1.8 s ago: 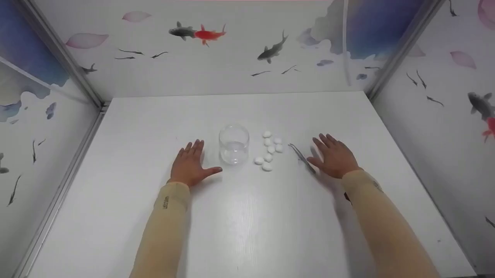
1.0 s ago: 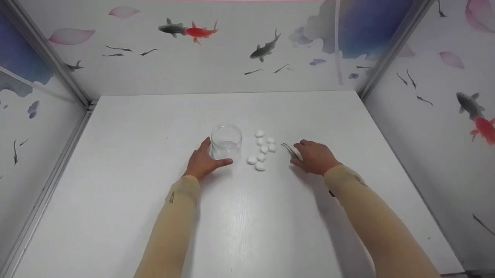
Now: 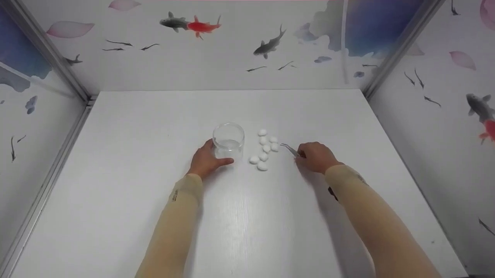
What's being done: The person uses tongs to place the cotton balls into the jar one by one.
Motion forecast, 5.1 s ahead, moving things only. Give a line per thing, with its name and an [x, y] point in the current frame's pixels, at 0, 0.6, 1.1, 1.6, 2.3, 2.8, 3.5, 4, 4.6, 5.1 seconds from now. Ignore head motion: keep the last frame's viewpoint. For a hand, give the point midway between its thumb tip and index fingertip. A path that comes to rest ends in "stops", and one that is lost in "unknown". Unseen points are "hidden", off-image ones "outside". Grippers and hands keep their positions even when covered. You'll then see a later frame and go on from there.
metal tweezers: [292, 151] [290, 150] [287, 151] [284, 154] [278, 162] [278, 165] [275, 166] [281, 151] [252, 134] [257, 135]
white cotton ball: [262, 166] [262, 166] [262, 166] [262, 166] [262, 166] [262, 166] [262, 166] [268, 152] [237, 133] [237, 155]
right hand: [301, 159] [297, 156] [292, 156] [291, 159] [286, 166] [284, 169] [283, 168] [289, 153] [260, 136] [265, 138]

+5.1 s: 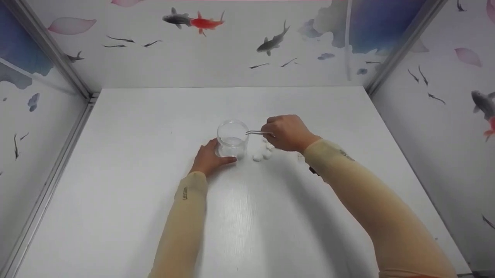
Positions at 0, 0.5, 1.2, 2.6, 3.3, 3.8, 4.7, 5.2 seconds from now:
metal tweezers: [261, 133] [294, 144] [290, 145] [278, 125] [253, 134] [280, 136] [279, 155] [279, 153]
white cotton ball: [278, 145] [278, 145] [278, 145] [262, 124] [238, 148] hidden hidden hidden
right hand: [269, 135] [303, 147] [297, 149] [285, 129] [263, 136] [288, 140] [286, 158] [288, 155]

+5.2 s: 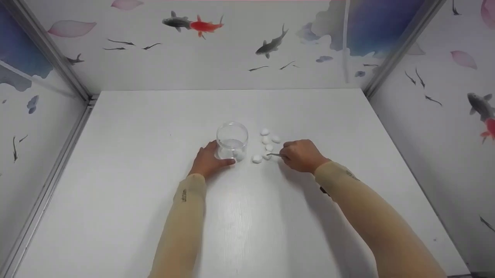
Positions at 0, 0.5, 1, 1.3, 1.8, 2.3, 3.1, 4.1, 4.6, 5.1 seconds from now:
metal tweezers: [278, 154] [288, 151] [286, 140] [271, 128] [253, 134] [254, 134] [278, 151] [272, 158] stops
white cotton ball: [266, 156] [275, 152] [272, 139] [257, 127] [237, 135] hidden hidden hidden hidden hidden
right hand: [287, 157] [295, 154] [293, 143] [279, 131] [260, 137] [262, 137] [285, 154] [279, 161] stops

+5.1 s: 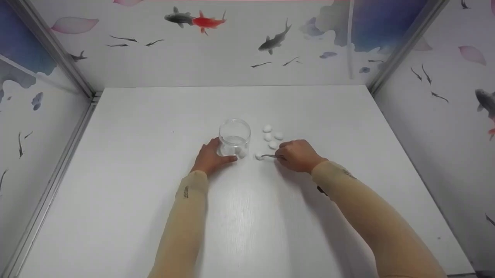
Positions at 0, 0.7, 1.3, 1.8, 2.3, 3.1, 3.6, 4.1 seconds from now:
metal tweezers: [273, 156] [284, 141] [273, 127] [257, 130] [254, 134] [286, 140] stops
white cotton ball: [259, 156] [269, 140] [258, 125] [242, 129] hidden hidden hidden hidden
right hand: [282, 159] [291, 144] [282, 130] [266, 133] [264, 137] [293, 143] stops

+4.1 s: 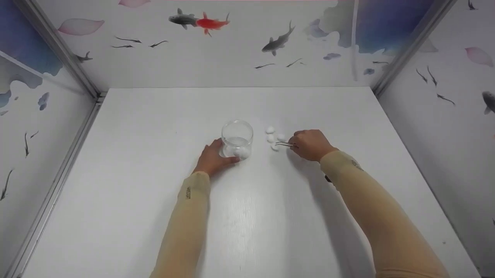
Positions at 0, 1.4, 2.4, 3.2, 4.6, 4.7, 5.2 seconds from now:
metal tweezers: [288, 144] [285, 131] [258, 132] [278, 131] [293, 137] stops
white cotton ball: [275, 147] [269, 131] hidden hidden hidden hidden hidden
right hand: [295, 147] [292, 134] [267, 135] [286, 135] [299, 141] stops

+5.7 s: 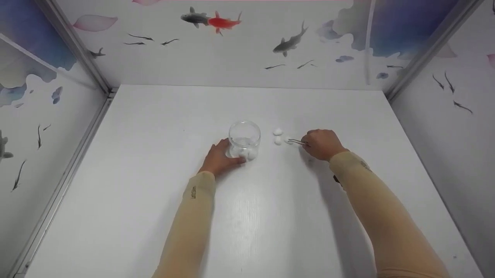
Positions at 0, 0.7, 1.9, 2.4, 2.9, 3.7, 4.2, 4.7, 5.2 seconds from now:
metal tweezers: [299, 142] [300, 140] [268, 133] [264, 138] [269, 134] [293, 138] [293, 141] [291, 141] [288, 143]
white cotton ball: [289, 141] [289, 137] [253, 130] [248, 140] hidden hidden hidden hidden hidden
right hand: [307, 145] [308, 143] [276, 137] [272, 140] [277, 137] [300, 143] [300, 144] [297, 144] [295, 147]

